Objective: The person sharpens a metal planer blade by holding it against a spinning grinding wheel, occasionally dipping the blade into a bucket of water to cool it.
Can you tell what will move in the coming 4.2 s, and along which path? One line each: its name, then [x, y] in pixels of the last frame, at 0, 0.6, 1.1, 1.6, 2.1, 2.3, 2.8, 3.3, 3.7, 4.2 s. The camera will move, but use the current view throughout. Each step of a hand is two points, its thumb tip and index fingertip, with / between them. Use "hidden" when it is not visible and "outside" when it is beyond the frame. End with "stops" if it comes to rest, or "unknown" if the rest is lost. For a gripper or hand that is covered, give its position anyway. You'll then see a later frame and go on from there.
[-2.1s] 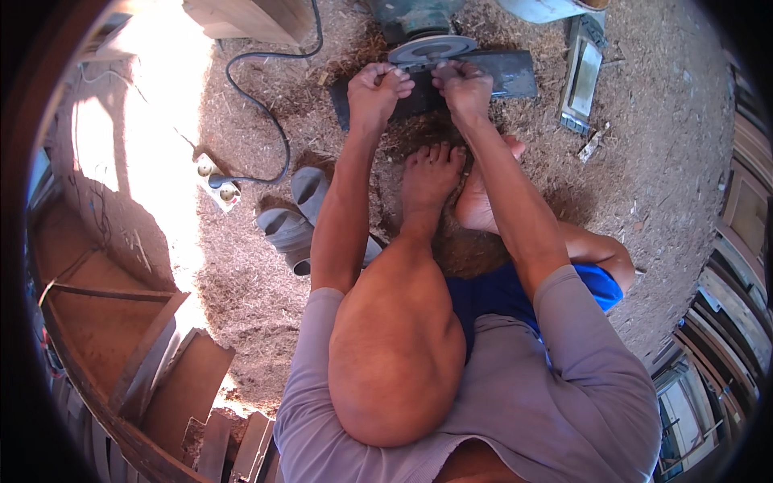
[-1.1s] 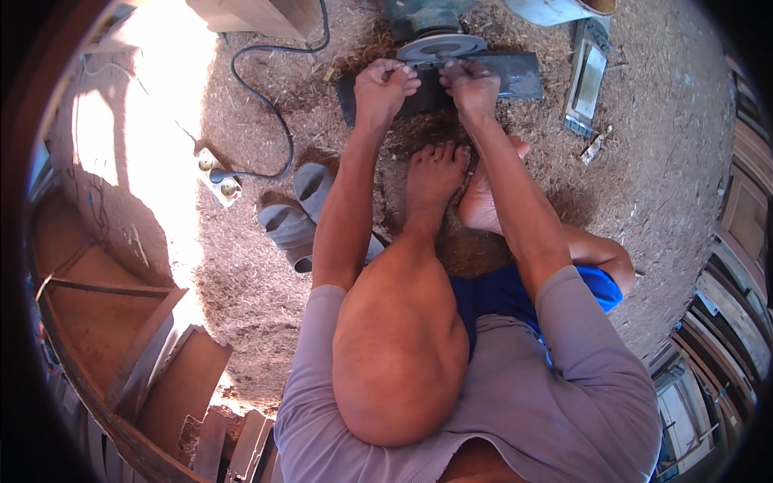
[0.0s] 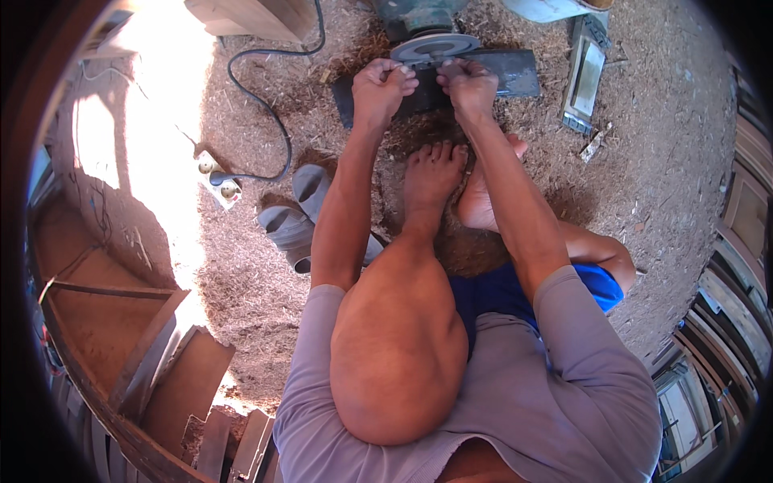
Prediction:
slotted metal planer blade: [426, 65] [421, 66] [418, 66] [413, 64] [413, 82] [449, 103] [540, 164] [564, 171] [559, 169] [558, 174]
left hand: [404, 67]/[405, 68] [399, 68]/[399, 68] [396, 68]/[396, 68] [390, 69]/[390, 69] [389, 82]/[389, 81] [423, 91]/[422, 83] [534, 135]/[540, 119] [558, 150]/[556, 146] [550, 151]/[547, 148] [553, 154]/[546, 151]
right hand: [446, 62]/[445, 63] [441, 62]/[441, 62] [438, 64]/[440, 64] [432, 66]/[434, 65] [440, 87]/[438, 83] [474, 126]/[470, 116] [540, 215]/[550, 197] [566, 215]/[571, 200] [565, 207]/[567, 196] [562, 208]/[565, 197]

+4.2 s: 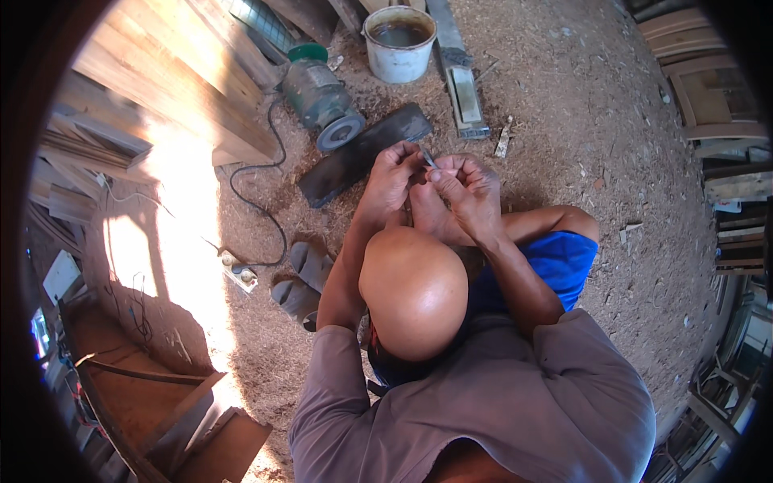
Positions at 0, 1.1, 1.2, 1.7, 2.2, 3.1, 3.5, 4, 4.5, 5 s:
slotted metal planer blade: [429, 159] [362, 156] [362, 154] [353, 151] stops
left hand: [423, 151]/[421, 154] [350, 168]/[350, 171] [349, 167]/[349, 169] [342, 162]/[342, 164] [340, 159]/[341, 161] [341, 156]/[343, 158] [337, 158]/[340, 159] [340, 157]/[341, 159] stops
right hand: [435, 175]/[437, 169] [374, 150]/[379, 147] [374, 150]/[378, 145] [366, 147]/[369, 144] [365, 146]/[370, 145] [366, 143]/[369, 143] [362, 146]/[367, 144] [364, 143]/[369, 143] stops

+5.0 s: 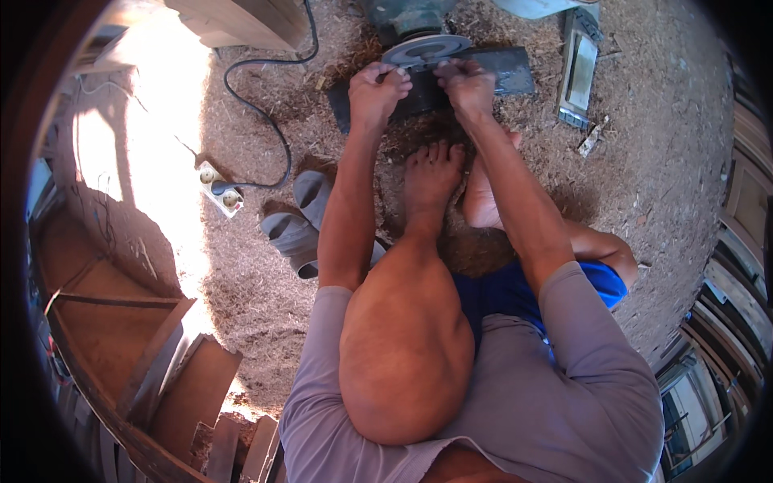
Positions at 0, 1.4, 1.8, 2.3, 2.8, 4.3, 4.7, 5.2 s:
slotted metal planer blade: [422, 68] [417, 70] [415, 68] [424, 109] [484, 139] [731, 265] [716, 262] [713, 265]
left hand: [401, 69]/[400, 71] [397, 70]/[397, 71] [392, 71]/[392, 71] [388, 91]/[399, 80] [473, 112]/[478, 98] [722, 290]/[726, 259] [709, 286]/[711, 256] [708, 288]/[710, 260]
right hand: [441, 64]/[442, 64] [439, 67]/[442, 66] [434, 68]/[440, 67] [467, 118]/[458, 114] [494, 148]/[491, 140] [725, 282]/[727, 265] [712, 278]/[710, 269] [711, 278]/[713, 263]

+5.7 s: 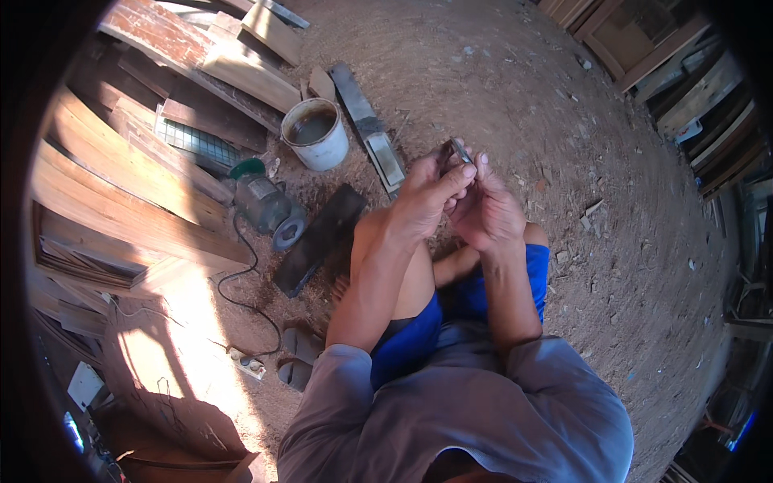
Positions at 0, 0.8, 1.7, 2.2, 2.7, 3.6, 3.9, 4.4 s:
slotted metal planer blade: [461, 153] [461, 156] [438, 194] [436, 196] [441, 179] [449, 173] [447, 180] [453, 176]
left hand: [472, 167]/[475, 157] [472, 185]/[465, 134] [418, 175]/[447, 165] [411, 173]/[441, 164] [424, 196]/[468, 162] [443, 184]/[458, 149] [430, 160]/[433, 160] [417, 149]/[438, 155]
right hand: [488, 158]/[464, 150] [481, 160]/[465, 155] [456, 198]/[443, 190] [453, 200]/[440, 194] [457, 186]/[446, 180] [460, 181]/[452, 177] [455, 191]/[450, 188] [459, 185]/[454, 186]

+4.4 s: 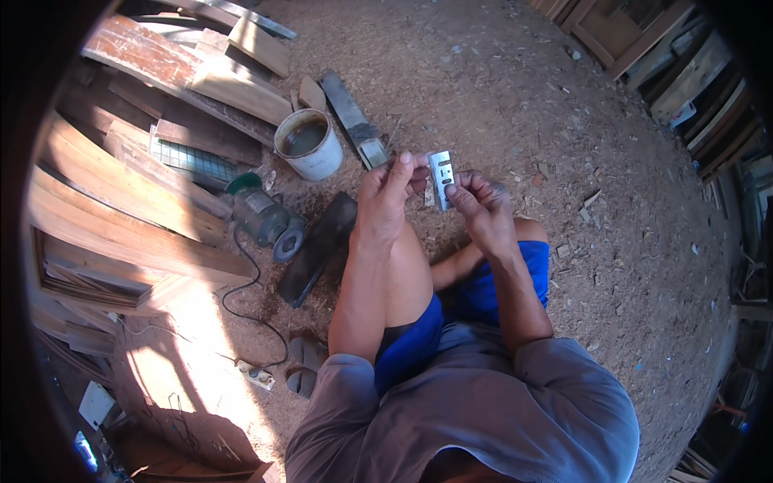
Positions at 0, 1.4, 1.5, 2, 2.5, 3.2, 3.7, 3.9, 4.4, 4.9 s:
slotted metal planer blade: [443, 180] [391, 159] [386, 158] [395, 157] [388, 134] [373, 103] [327, 130] [312, 140] [279, 165] [295, 257]
left hand: [404, 155]/[426, 160] [256, 311]/[268, 290] [257, 309]/[269, 289] [245, 312]/[258, 295] [248, 315]/[261, 298] [243, 325]/[254, 306] [247, 322]/[258, 310] [246, 326]/[256, 313] [261, 328]/[261, 311] [294, 279]/[288, 273]
right hand: [449, 188]/[445, 190] [390, 168]/[400, 164] [387, 164]/[397, 161] [392, 162]/[403, 163] [386, 141]/[397, 140] [368, 108]/[378, 111] [321, 130]/[324, 130] [320, 137]/[325, 138] [285, 166]/[284, 165] [302, 253]/[299, 254]

